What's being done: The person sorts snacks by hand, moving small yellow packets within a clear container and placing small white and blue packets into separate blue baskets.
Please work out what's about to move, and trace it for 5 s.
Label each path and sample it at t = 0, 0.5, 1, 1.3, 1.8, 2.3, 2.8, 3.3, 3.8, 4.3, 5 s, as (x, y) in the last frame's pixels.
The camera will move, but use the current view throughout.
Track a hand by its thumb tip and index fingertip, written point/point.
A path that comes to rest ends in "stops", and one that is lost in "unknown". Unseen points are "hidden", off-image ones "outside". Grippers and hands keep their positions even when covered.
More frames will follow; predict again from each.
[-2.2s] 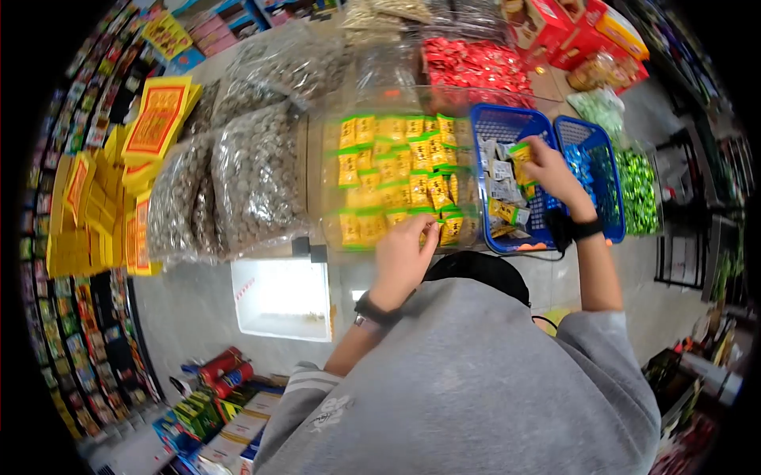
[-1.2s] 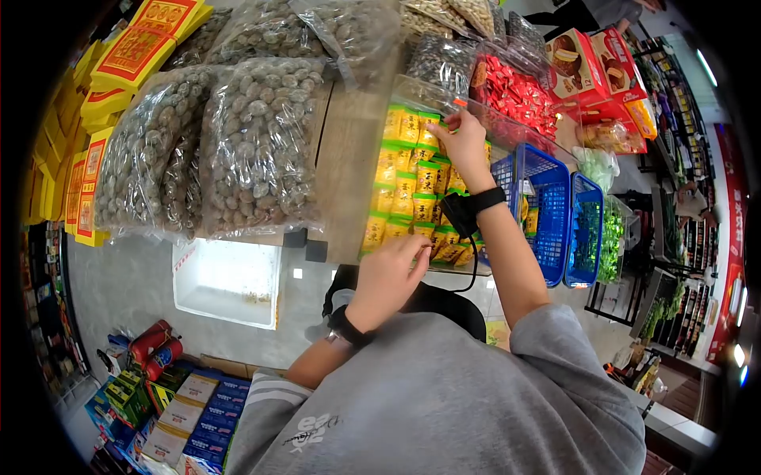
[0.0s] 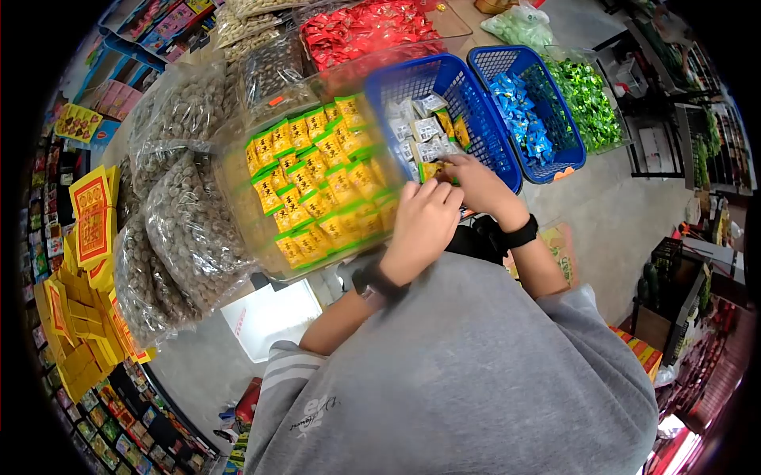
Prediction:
yellow candy packet with green ends: (430, 171) (430, 178) (430, 190) (335, 229) (316, 200) hidden hidden hidden hidden hidden hidden
yellow candy packet with green ends: hidden hidden hidden hidden (443, 198) (443, 198) (444, 178) (446, 155) (412, 187) (302, 218) (272, 231)
left hand: (453, 205)/(454, 203) (451, 167)/(460, 135) (426, 201)/(418, 175) (337, 234)/(312, 216) (311, 255)/(308, 249) (391, 221)/(390, 214) (465, 179)/(454, 180) (465, 183)/(461, 166) (410, 204)/(392, 167) (313, 241)/(304, 241) (290, 261)/(278, 252)
right hand: (447, 183)/(441, 173) (456, 162)/(449, 147) (437, 187)/(432, 169) (350, 219)/(345, 208) (320, 226)/(319, 220) (442, 157)/(447, 168) (441, 200)/(439, 188) (457, 165)/(453, 158) (422, 199)/(411, 164) (305, 219)/(303, 186) (275, 222)/(278, 210)

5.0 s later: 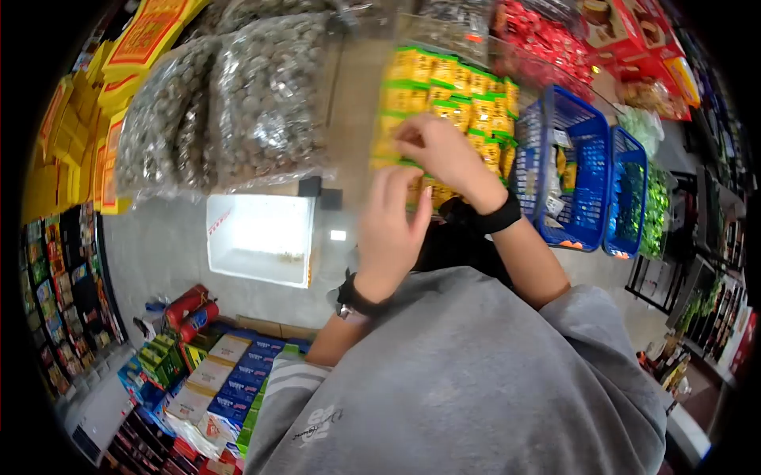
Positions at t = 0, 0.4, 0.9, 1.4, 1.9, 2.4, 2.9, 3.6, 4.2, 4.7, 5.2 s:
yellow candy packet with green ends: (568, 176) (569, 175) (569, 174) (583, 218) (513, 169) (473, 82) hidden hidden hidden hidden hidden
yellow candy packet with green ends: (560, 163) (560, 163) (560, 163) (560, 163) (560, 163) (560, 163) (561, 159) (563, 154) (551, 230) (486, 212) hidden
left hand: (423, 188)/(417, 171) (548, 212)/(552, 199) (574, 224)/(569, 212) (586, 220)/(599, 186) (511, 166)/(509, 165) (461, 135)/(452, 108) (495, 155)/(498, 139) (577, 270)/(582, 258) (544, 218)/(545, 208) (495, 216)/(493, 196) (469, 182)/(478, 174)
right hand: (399, 138)/(405, 129) (595, 163)/(592, 150) (567, 187)/(565, 182) (609, 229)/(591, 217) (504, 210)/(507, 194) (460, 82)/(472, 87) (575, 135)/(564, 133) (560, 171)/(564, 174) (577, 249)/(578, 229) (555, 247)/(554, 232) (574, 267)/(578, 253)

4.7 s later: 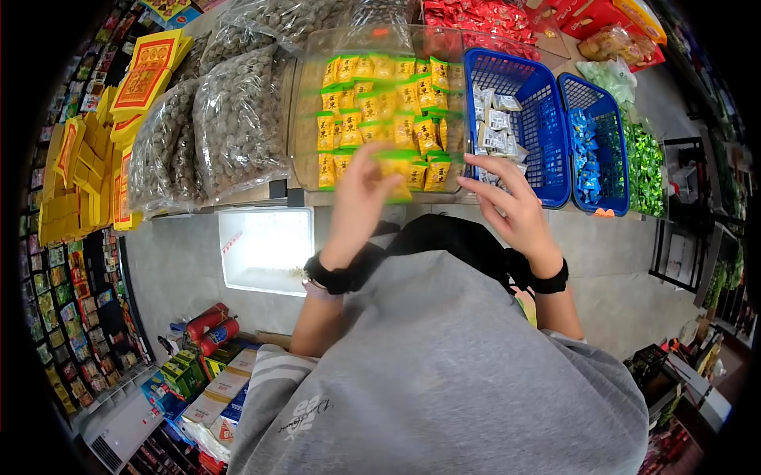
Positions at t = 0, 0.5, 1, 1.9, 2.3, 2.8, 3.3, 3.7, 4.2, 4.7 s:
left hand: (403, 175)/(398, 157) (397, 157)/(404, 148) (529, 178)/(532, 163) (537, 167)/(526, 175) (534, 167)/(522, 174) (534, 169)/(525, 174) (532, 172)/(523, 175) (539, 178)/(532, 176) (533, 202)/(527, 193) (533, 201)/(527, 191)
right hand: (484, 198)/(466, 176) (524, 221)/(518, 201) (567, 211)/(567, 194) (619, 214)/(623, 203) (607, 219)/(616, 206) (608, 209)/(614, 197) (604, 194)/(606, 183) (545, 140)/(533, 100) (480, 121)/(471, 101) (500, 119)/(492, 105)

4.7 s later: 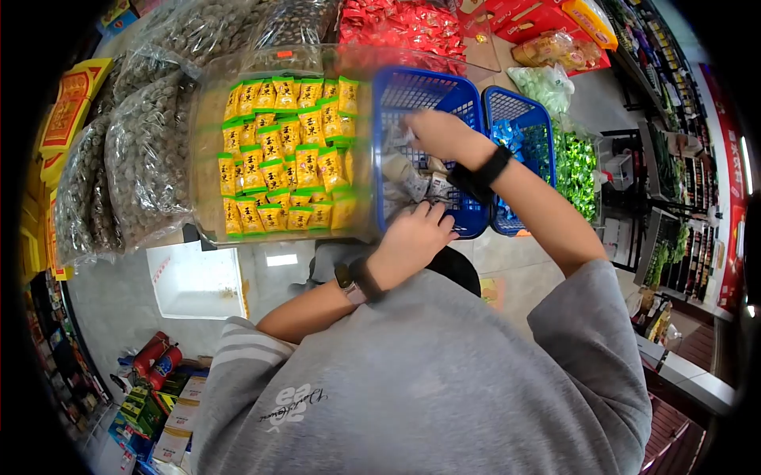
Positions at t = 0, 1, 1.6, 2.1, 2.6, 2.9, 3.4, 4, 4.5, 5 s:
small white snack packet: (404, 128) (425, 107) (387, 112) (387, 109) (389, 114) stops
small white snack packet: hidden (436, 119) (436, 119) (436, 119) (436, 119) (436, 119) (423, 123) (409, 129) (418, 133) (483, 221)
left hand: (447, 233)/(441, 223) (448, 235)/(441, 225) (448, 235)/(440, 226) (449, 235)/(439, 224) (449, 235)/(439, 226) (449, 234)/(438, 225) (448, 234)/(438, 226) (450, 233)/(435, 224) (452, 237)/(448, 217) (470, 206)/(470, 190)
right hand: (414, 142)/(406, 125) (418, 111)/(427, 104) (395, 109)/(404, 105) (388, 120)/(382, 119) (383, 125)/(401, 116) (382, 119)/(402, 112) (421, 133)/(430, 119) (411, 139)/(427, 111) (431, 136)/(444, 116) (483, 210)/(491, 191)

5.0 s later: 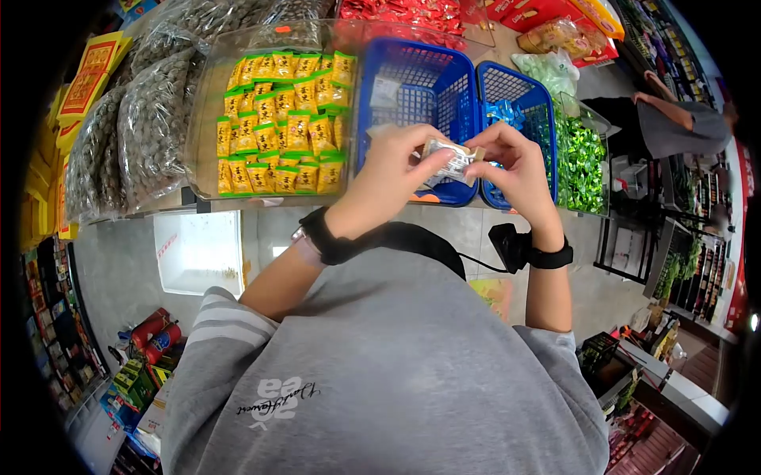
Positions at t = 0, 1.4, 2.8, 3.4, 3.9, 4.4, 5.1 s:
small white snack packet: (447, 158) (389, 93) (379, 103) stops
small white snack packet: hidden hidden (383, 161) (383, 164) (398, 133) (418, 86) (408, 92)
left hand: (447, 159)/(449, 145) (429, 200)/(424, 181) (432, 199)/(424, 184) (433, 200)/(421, 189) stops
right hand: (462, 165)/(471, 147) (401, 79)/(401, 74) (386, 136)/(392, 131) (385, 176)/(379, 162) (404, 146)/(389, 127) (418, 91)/(412, 76) (414, 76)/(408, 79)

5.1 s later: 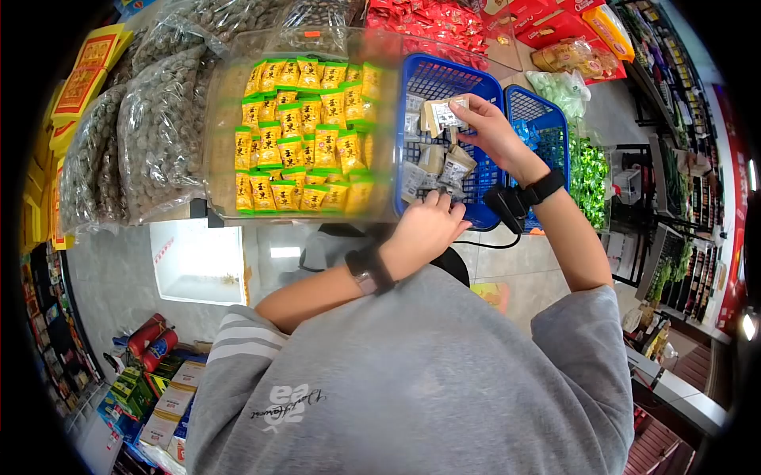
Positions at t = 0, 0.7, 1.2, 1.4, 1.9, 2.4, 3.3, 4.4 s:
small white snack packet: (442, 114) (429, 115) (410, 146) stops
small white snack packet: (413, 180) (413, 180) (413, 180) (413, 180) (409, 181) (412, 164) stops
right hand: (452, 100)/(444, 102) (438, 109)/(427, 104) (421, 137)/(420, 130) (417, 135)/(419, 127) (419, 184)/(405, 169) (420, 157)/(419, 150) (432, 150)/(432, 138) (419, 165)/(424, 162)

